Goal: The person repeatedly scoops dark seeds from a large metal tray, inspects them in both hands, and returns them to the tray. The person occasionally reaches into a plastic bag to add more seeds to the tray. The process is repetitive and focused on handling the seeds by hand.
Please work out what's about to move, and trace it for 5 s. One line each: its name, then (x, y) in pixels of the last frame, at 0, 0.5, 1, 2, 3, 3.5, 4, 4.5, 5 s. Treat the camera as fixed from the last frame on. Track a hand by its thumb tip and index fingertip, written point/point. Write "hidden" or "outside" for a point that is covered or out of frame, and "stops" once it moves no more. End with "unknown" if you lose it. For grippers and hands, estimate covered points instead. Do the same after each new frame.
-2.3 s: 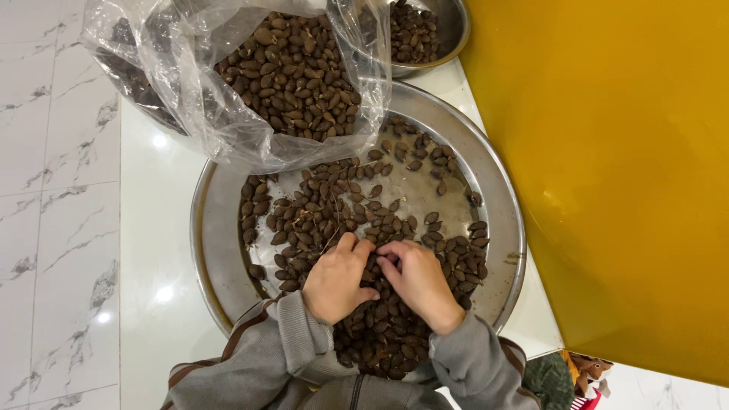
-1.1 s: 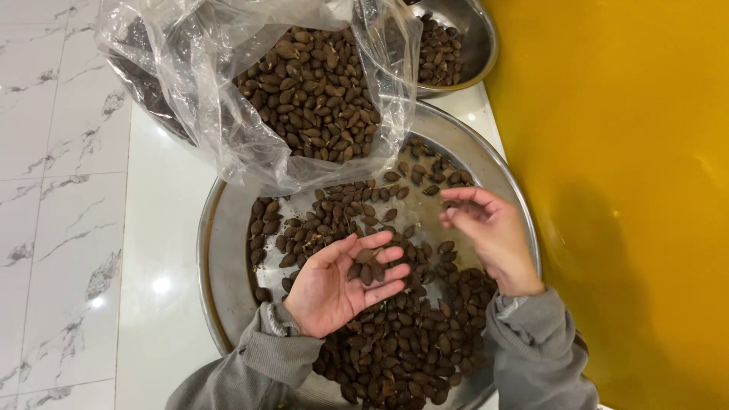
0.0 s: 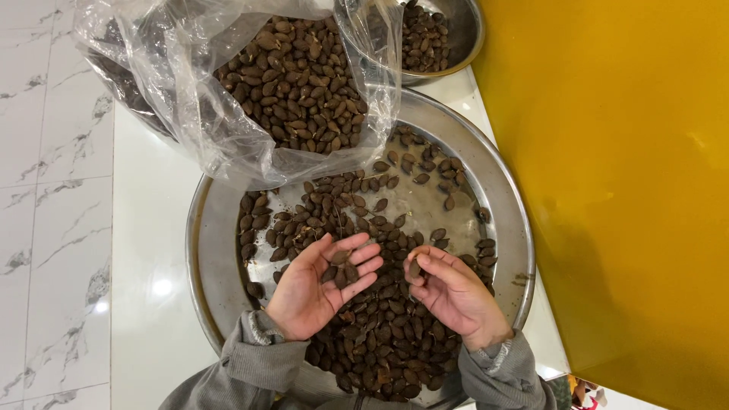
small handful of dark seeds: (341, 269) (309, 261) (322, 256) hidden hidden hidden hidden hidden hidden
handful of dark seeds: hidden hidden hidden hidden (382, 282) (375, 275) (352, 276) (362, 285) (366, 285)
left hand: (328, 236)/(368, 238) (292, 231)/(327, 225) (299, 228)/(339, 218) (370, 295)/(378, 252) (373, 284)/(382, 261) (333, 253)/(368, 241) (326, 251)/(364, 238) (333, 258)/(373, 246) (330, 259)/(373, 245)
right hand: (418, 259)/(411, 258) (364, 278)/(361, 266) (412, 242)/(400, 231) (421, 302)/(411, 266) (406, 298)/(389, 267) (465, 253)/(409, 241) (401, 276)/(401, 241) (419, 261)/(385, 246) (416, 263)/(388, 247)

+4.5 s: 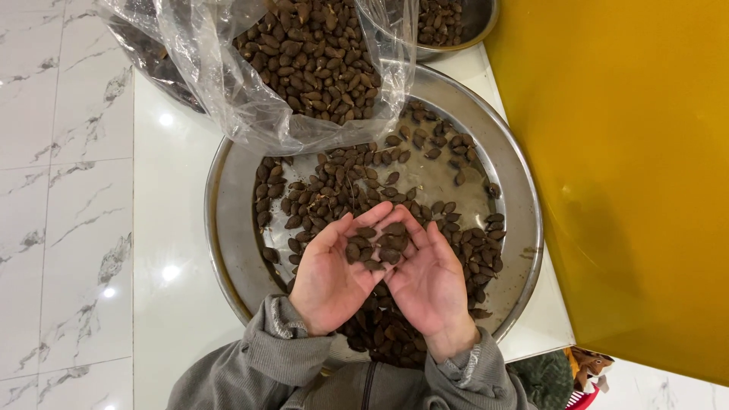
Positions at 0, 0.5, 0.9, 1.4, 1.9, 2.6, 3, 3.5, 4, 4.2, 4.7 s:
handful of dark seeds: (377, 246) (381, 246) (380, 252) (386, 245) (396, 256) (377, 87) hidden hidden hidden hidden hidden
handful of dark seeds: hidden hidden hidden hidden hidden hidden hidden hidden hidden (353, 245) (376, 240)
left hand: (351, 217)/(389, 207) (348, 217)/(388, 207) (347, 219)/(397, 215) (339, 221)/(392, 200) (301, 210)/(363, 190) (257, 194)/(286, 188) (307, 217)/(308, 202) (317, 286)/(304, 233) (335, 265)/(329, 237) (343, 251)/(346, 230) (336, 232)/(357, 214)
right hand: (432, 224)/(399, 212) (429, 226)/(402, 213) (423, 231)/(399, 222) (420, 233)/(404, 225) (416, 233)/(403, 221) (409, 39)/(365, 44) (387, 102)/(368, 80) (391, 248)/(387, 209) (376, 258)/(366, 235) (365, 253)/(360, 242) (426, 205)/(388, 202)

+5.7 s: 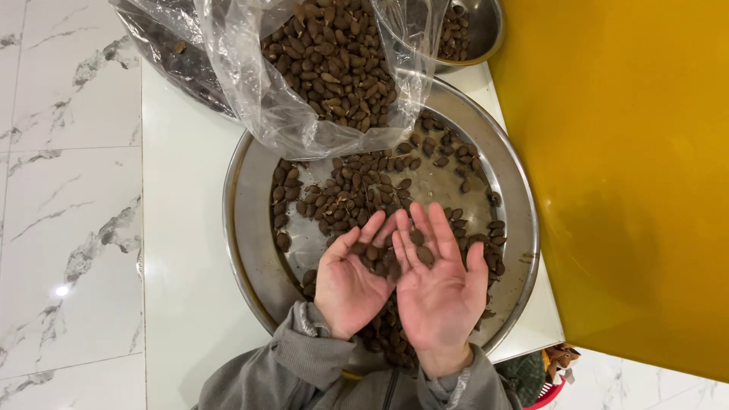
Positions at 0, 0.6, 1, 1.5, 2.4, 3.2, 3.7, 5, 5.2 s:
clear plastic bag of seeds: (298, 64) (298, 64) (298, 64) (298, 64) (290, 42) (292, 44) outside (294, 59) (294, 59)
handful of dark seeds: (387, 255) (373, 257) (365, 252) (378, 254) hidden hidden hidden hidden hidden
pile of dark seeds: (385, 273) (385, 273) (385, 273) (385, 273) (385, 273) (385, 273) (385, 273) (410, 258) (407, 265)
left hand: (357, 232)/(382, 217) (355, 229)/(389, 215) (351, 222)/(375, 211) (399, 247)/(418, 239) (311, 169)/(303, 157) (362, 164)/(334, 180) (333, 35)/(336, 52) (383, 263)/(351, 206) (415, 323)/(398, 231)
right hand: (479, 247)/(429, 208) (438, 253)/(414, 230) (420, 240)/(393, 227) (400, 239)/(374, 221) outside (393, 138)/(396, 114) (405, 59)/(405, 38) (412, 154)/(410, 132) (412, 222)/(407, 189)

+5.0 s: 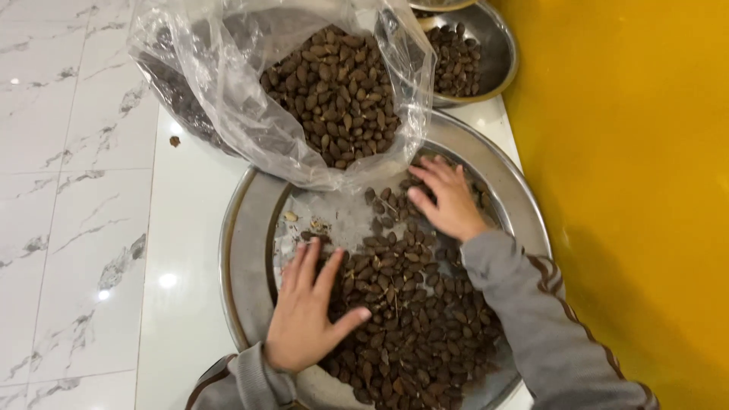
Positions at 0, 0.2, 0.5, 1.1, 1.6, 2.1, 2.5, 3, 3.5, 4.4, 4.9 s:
handful of dark seeds: hidden hidden hidden hidden hidden hidden (421, 295) (412, 298) (393, 298) (394, 307) (388, 309)
pile of dark seeds: (404, 302) (401, 311) (407, 320) (388, 288) (395, 296) (384, 283) stops
left hand: (368, 312)/(340, 247) (403, 378)/(388, 276) (415, 332)/(399, 260) (418, 380)/(441, 366) (361, 272)/(363, 241) (403, 324)/(416, 269) (396, 297)/(409, 280) (380, 278)/(409, 270) (373, 278)/(408, 269) (380, 291)/(406, 283) (389, 304)/(407, 281)
right hand: (410, 191)/(411, 167) (404, 266)/(402, 229) (467, 281)/(462, 255) (482, 313)/(463, 286) (466, 289)/(463, 269) (417, 309)/(426, 272) (421, 302)/(417, 282) (464, 291)/(439, 269) (431, 303)/(426, 269) (404, 322)/(407, 278) (430, 311)/(428, 298)

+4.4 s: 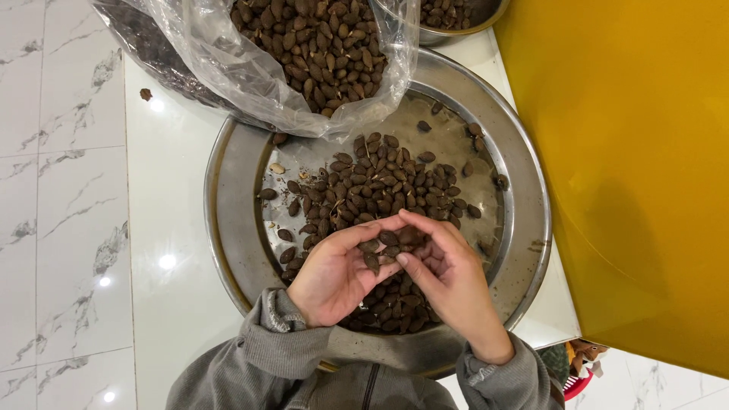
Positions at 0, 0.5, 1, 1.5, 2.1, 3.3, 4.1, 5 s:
handful of dark seeds: (391, 245) (384, 249) (391, 247) (389, 252) (342, 228) (365, 234) hidden hidden
left hand: (375, 229)/(402, 221) (385, 241)/(402, 220) (405, 251)/(399, 223) (401, 248)/(398, 223) (309, 191)/(365, 185) (369, 223)/(382, 206) (308, 12)/outside (409, 234)/(422, 188)
right hand: (401, 259)/(402, 214) (427, 249)/(425, 237) (448, 233)/(419, 224) (401, 232)/(400, 234) (373, 43)/(394, 2) (401, 234)/(406, 209) (458, 19)/outside (420, 230)/(417, 202)

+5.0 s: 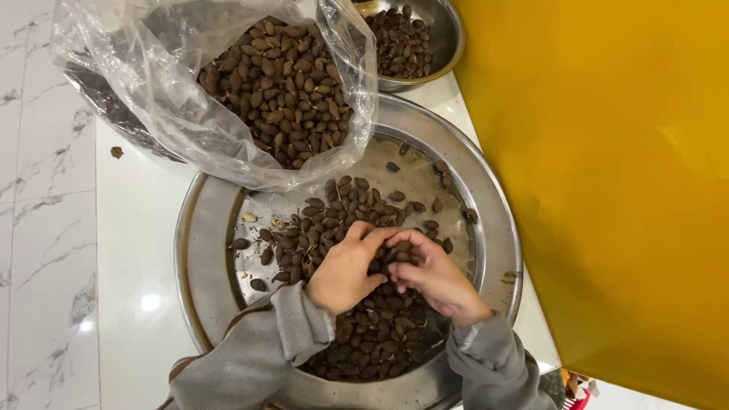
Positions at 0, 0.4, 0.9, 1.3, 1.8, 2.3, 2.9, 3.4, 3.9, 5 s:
handful of dark seeds: (394, 256) (383, 268) (370, 279) (370, 280) (368, 287) (350, 294) (300, 191) (339, 250) (338, 263) (262, 92)
left hand: (380, 276)/(390, 230) (348, 256)/(377, 238) (319, 253)/(356, 233) (324, 258)/(355, 241) (341, 265)/(357, 262) (343, 266)/(353, 265) (286, 164)/(321, 144) (333, 221)/(366, 213) (331, 230)/(367, 214) (288, 83)/(254, 60)
right hand: (391, 272)/(387, 243) (432, 246)/(398, 241) (430, 252)/(390, 242) (435, 254)/(389, 241) (446, 257)/(378, 237) (417, 298)/(343, 268) (407, 263)/(402, 235) (362, 245)/(356, 207) (384, 245)/(381, 228) (445, 224)/(438, 214)

